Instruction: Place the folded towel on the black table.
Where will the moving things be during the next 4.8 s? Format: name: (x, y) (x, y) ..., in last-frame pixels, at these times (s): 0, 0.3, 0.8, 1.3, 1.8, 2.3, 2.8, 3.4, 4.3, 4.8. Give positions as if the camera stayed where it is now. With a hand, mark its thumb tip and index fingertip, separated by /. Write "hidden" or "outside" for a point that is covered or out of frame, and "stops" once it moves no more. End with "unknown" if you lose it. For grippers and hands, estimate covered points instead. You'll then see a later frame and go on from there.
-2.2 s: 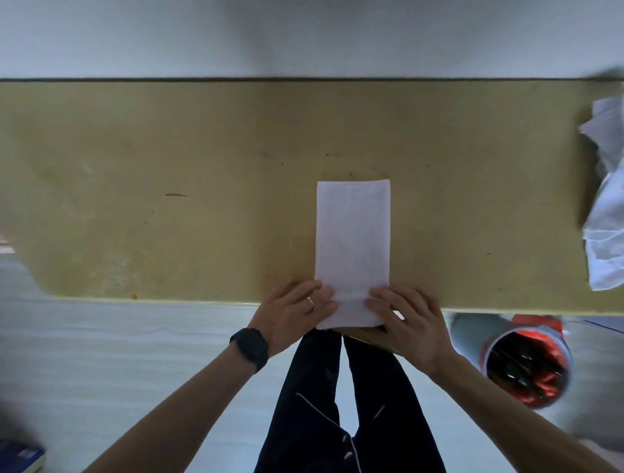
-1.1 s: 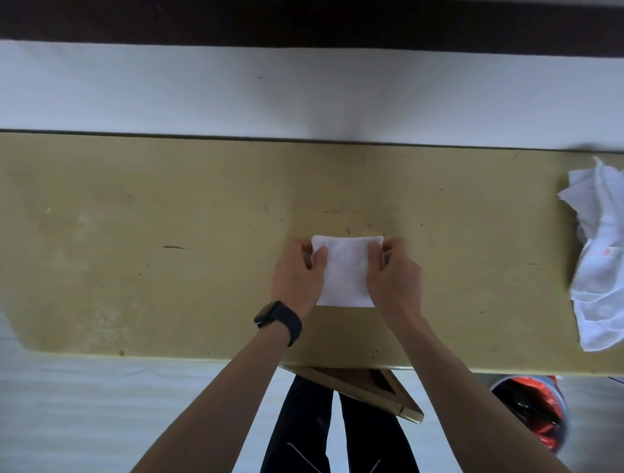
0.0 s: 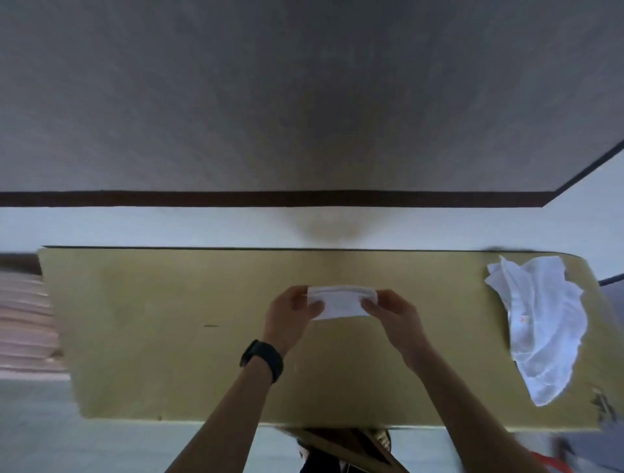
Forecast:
white square towel: (341, 302) (375, 302) hidden hidden hidden hidden hidden hidden hidden hidden
left hand: (322, 304)/(311, 295) (308, 269)/(307, 263) unknown
right hand: (363, 304)/(365, 305) (405, 255)/(405, 249) unknown

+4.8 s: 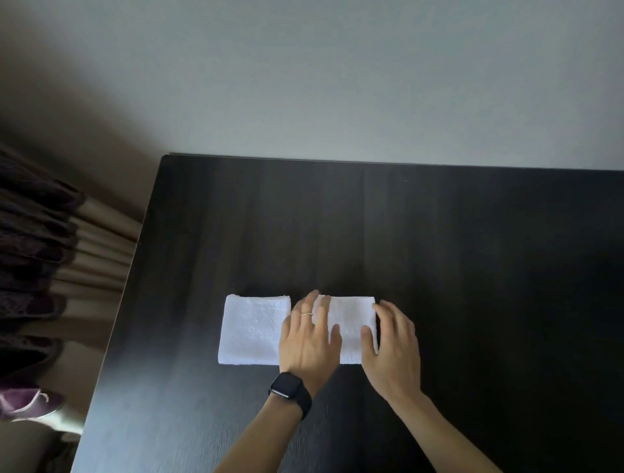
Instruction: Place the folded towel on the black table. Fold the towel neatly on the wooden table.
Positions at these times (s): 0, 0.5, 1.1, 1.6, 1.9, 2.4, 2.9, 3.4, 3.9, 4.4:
white square towel: (349, 329) (339, 325) (371, 406) hidden hidden hidden hidden hidden hidden hidden
left hand: (336, 326)/(325, 298) (338, 326)/(326, 296) (529, 441)/(542, 372) unknown
right hand: (367, 325)/(376, 306) (349, 323)/(358, 295) outside unknown

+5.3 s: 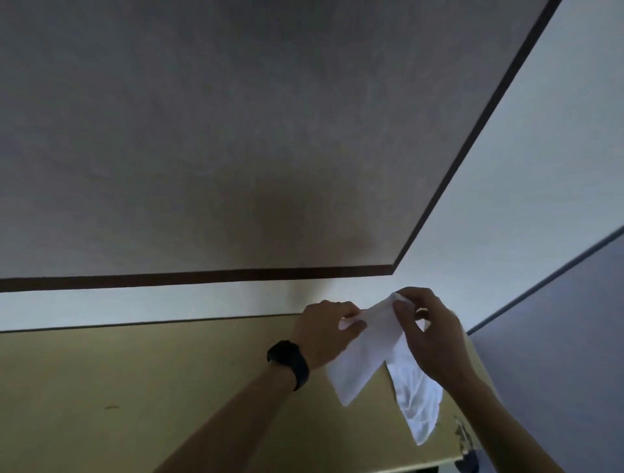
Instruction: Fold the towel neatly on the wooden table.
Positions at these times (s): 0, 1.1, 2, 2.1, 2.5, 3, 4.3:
white square towel: (365, 346) (269, 344) (262, 424) (262, 420) (263, 420) (264, 420) (265, 396)
left hand: (363, 318)/(359, 314) (203, 339)/(206, 337) (214, 434)/(213, 431) (217, 410)/(217, 408) (216, 396)/(220, 391) (219, 397)/(221, 395) (242, 457)/(243, 428)
right hand: (398, 306)/(394, 299) (332, 337)/(329, 331) (315, 418)/(313, 413) (314, 397)/(314, 392) (310, 388)/(308, 385) (310, 389)/(308, 386) (272, 429)/(277, 400)

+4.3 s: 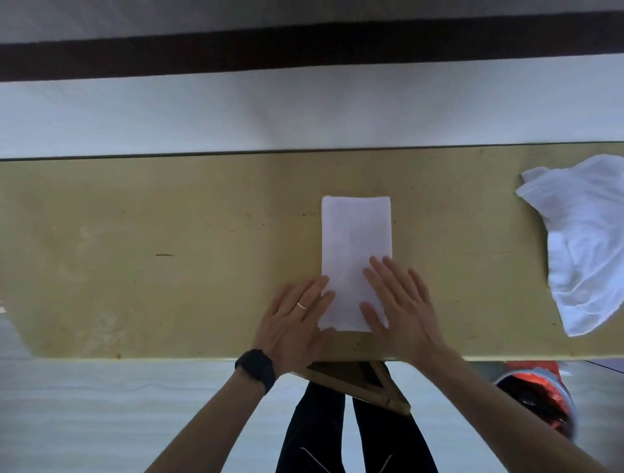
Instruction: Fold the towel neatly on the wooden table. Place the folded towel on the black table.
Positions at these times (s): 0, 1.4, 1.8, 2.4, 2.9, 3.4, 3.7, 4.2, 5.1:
white square towel: (356, 261) (351, 271) (352, 271) (356, 274) hidden hidden hidden hidden hidden
left hand: (328, 324)/(326, 293) (328, 253)/(323, 265) (330, 260)/(303, 259) (329, 255)/(320, 259) unknown
right hand: (366, 301)/(373, 267) (381, 243)/(382, 250) (375, 257)/(396, 259) (370, 260)/(373, 258) unknown

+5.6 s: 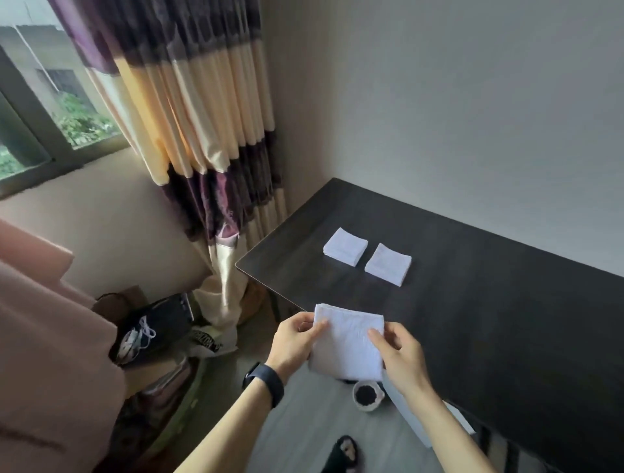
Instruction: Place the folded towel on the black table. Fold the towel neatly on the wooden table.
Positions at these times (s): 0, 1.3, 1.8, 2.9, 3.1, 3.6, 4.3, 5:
white square towel: (347, 342) (392, 222) (394, 225) (458, 264) hidden hidden hidden hidden
left hand: (326, 321)/(326, 329) (382, 243)/(378, 249) (386, 260)/(388, 248) outside unknown
right hand: (371, 332)/(376, 342) (408, 256)/(408, 261) (396, 264)/(407, 258) outside unknown

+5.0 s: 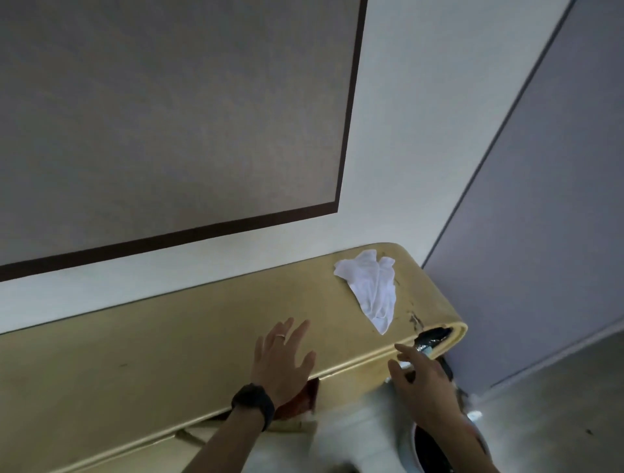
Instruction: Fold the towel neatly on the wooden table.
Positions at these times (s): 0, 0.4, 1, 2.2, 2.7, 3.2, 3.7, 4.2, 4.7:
white square towel with small emblem: (371, 286) (371, 286) (366, 280) (267, 305) (269, 306) (248, 261) (261, 344) stops
left hand: (313, 350)/(306, 317) (316, 331)/(305, 312) (311, 332)/(299, 314) (234, 309)/(234, 303) (217, 312)/(226, 305) (192, 263)/(198, 260) (218, 406)/(222, 395) (220, 341)/(220, 341) (216, 335)/(218, 334)
right hand: (390, 365)/(393, 348) (365, 312)/(367, 306) (368, 292)/(369, 298) (290, 277)/(288, 277) (293, 267)/(294, 269) (288, 234)/(286, 235) (310, 359)/(310, 361) (295, 321)/(296, 320) (292, 315)/(290, 316)

